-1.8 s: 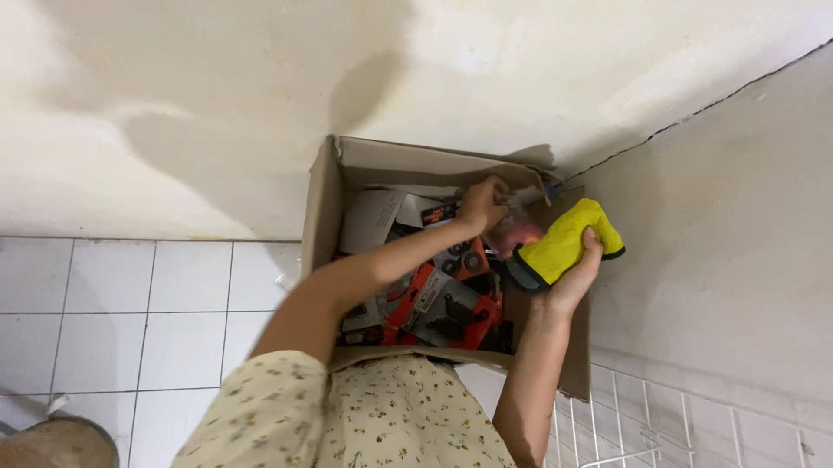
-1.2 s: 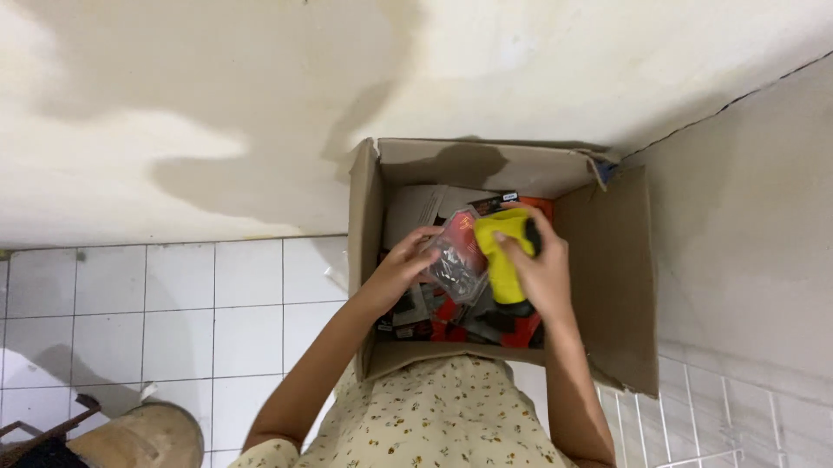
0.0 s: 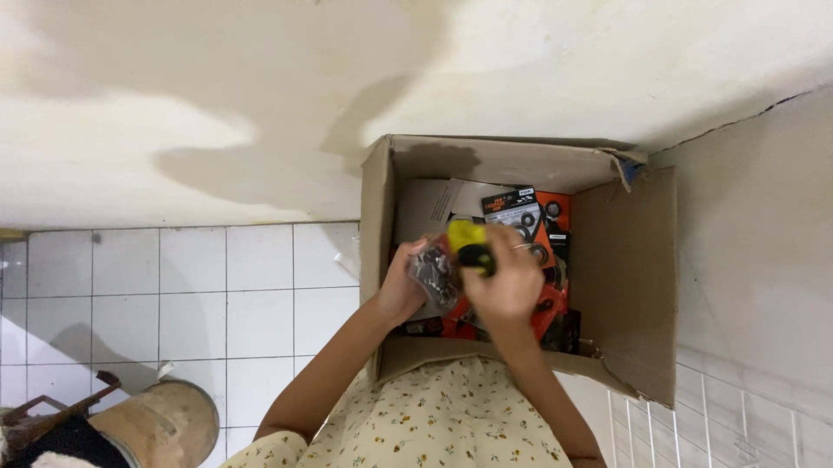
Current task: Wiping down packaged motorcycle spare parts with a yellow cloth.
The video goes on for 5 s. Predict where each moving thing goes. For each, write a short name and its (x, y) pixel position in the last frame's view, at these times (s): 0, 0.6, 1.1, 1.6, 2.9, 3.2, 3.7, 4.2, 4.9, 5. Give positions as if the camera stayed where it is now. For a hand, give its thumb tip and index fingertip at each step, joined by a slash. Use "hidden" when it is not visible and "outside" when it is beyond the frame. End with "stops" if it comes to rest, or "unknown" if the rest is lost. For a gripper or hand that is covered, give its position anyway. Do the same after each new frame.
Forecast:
yellow cloth with dark trim: (470, 247) (419, 293) (434, 317) (462, 273) (477, 289) (438, 307) (468, 274) (464, 248) (416, 285) (454, 258)
clear plastic pack of metal parts with red card: (439, 270) (437, 261) (441, 271) (436, 282) (433, 259) (438, 256) (439, 259) (433, 262) (433, 252) (422, 264)
left hand: (421, 232)/(447, 240) (416, 244)/(435, 247) (430, 248)/(443, 255) (435, 248)/(449, 258) (416, 231)/(428, 242) (418, 230)/(434, 241) (422, 235)/(451, 228) (423, 224)/(453, 213) (405, 238)/(449, 213) (402, 233)/(445, 215)
right hand: (469, 259)/(473, 235) (426, 309)/(412, 273) (453, 317)/(426, 292) (465, 283)/(457, 264) (477, 297)/(478, 267) (456, 317)/(439, 287) (465, 279)/(464, 248) (468, 273)/(456, 232) (426, 301)/(417, 268) (452, 274)/(447, 244)

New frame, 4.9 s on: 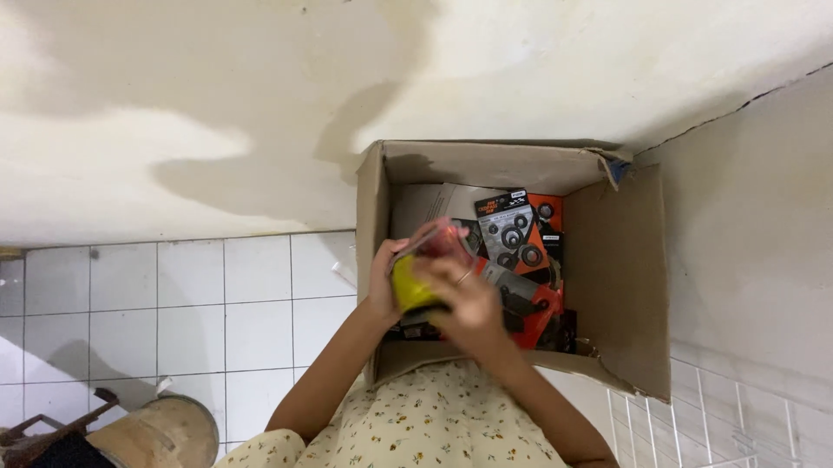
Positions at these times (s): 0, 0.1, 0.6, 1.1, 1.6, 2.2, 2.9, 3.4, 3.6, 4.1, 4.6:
yellow cloth with dark trim: (415, 286) (452, 259) (455, 297) (496, 266) (422, 295) (425, 289) (426, 291) (431, 296) (419, 335) (438, 312) (461, 311)
clear plastic pack of metal parts with red card: (432, 254) (421, 266) (410, 257) (421, 259) (439, 261) (414, 307) (411, 314) (414, 316) (415, 289) (410, 302) (418, 307)
left hand: (404, 239)/(447, 215) (401, 235)/(443, 217) (402, 220)/(447, 220) (400, 223)/(435, 226) (417, 221)/(429, 246) (434, 249)/(439, 264) (444, 268)/(445, 275) (445, 280)/(449, 285) (446, 283)/(447, 288) (472, 270)/(461, 278) (454, 267)/(460, 282)
right hand: (425, 302)/(416, 269) (451, 275)/(446, 245) (450, 300)/(452, 269) (504, 255)/(503, 229) (415, 299)/(418, 266) (428, 294)/(410, 262) (428, 296)/(415, 272) (438, 310)/(421, 277) (427, 332)/(409, 305) (439, 325)/(429, 297) (460, 314)/(452, 289)

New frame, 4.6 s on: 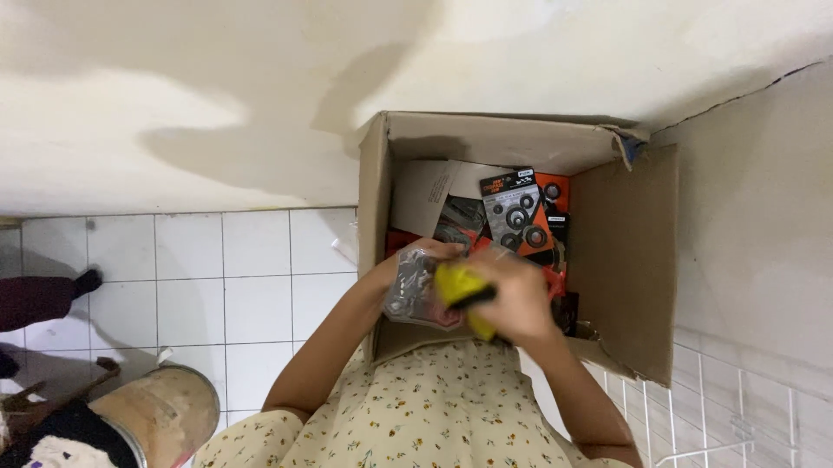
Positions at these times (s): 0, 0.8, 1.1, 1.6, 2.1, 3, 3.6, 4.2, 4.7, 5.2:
yellow cloth with dark trim: (466, 294) (469, 283) (454, 311) (463, 282) (420, 297) (446, 264) (468, 261) (459, 288) (457, 284) (412, 329)
clear plastic pack of metal parts with red card: (422, 289) (428, 280) (428, 268) (428, 263) (450, 256) (428, 274) (421, 264) (418, 259) (424, 263) (429, 269)
left hand: (459, 249)/(465, 264) (448, 227)/(450, 254) (435, 212)/(433, 241) (433, 209)/(434, 233) (442, 213)/(434, 250) (431, 205)/(421, 246) (426, 204)/(436, 230) (411, 213)/(418, 223) (424, 212)/(411, 246) (448, 223)/(438, 256)
right hand: (465, 297)/(457, 272) (463, 283)/(463, 258) (461, 312)/(448, 284) (465, 297)/(467, 258) (435, 302)/(437, 266) (439, 281)/(447, 247) (449, 274)/(464, 242) (457, 289)/(461, 258) (463, 302)/(446, 271) (427, 322)/(411, 296)

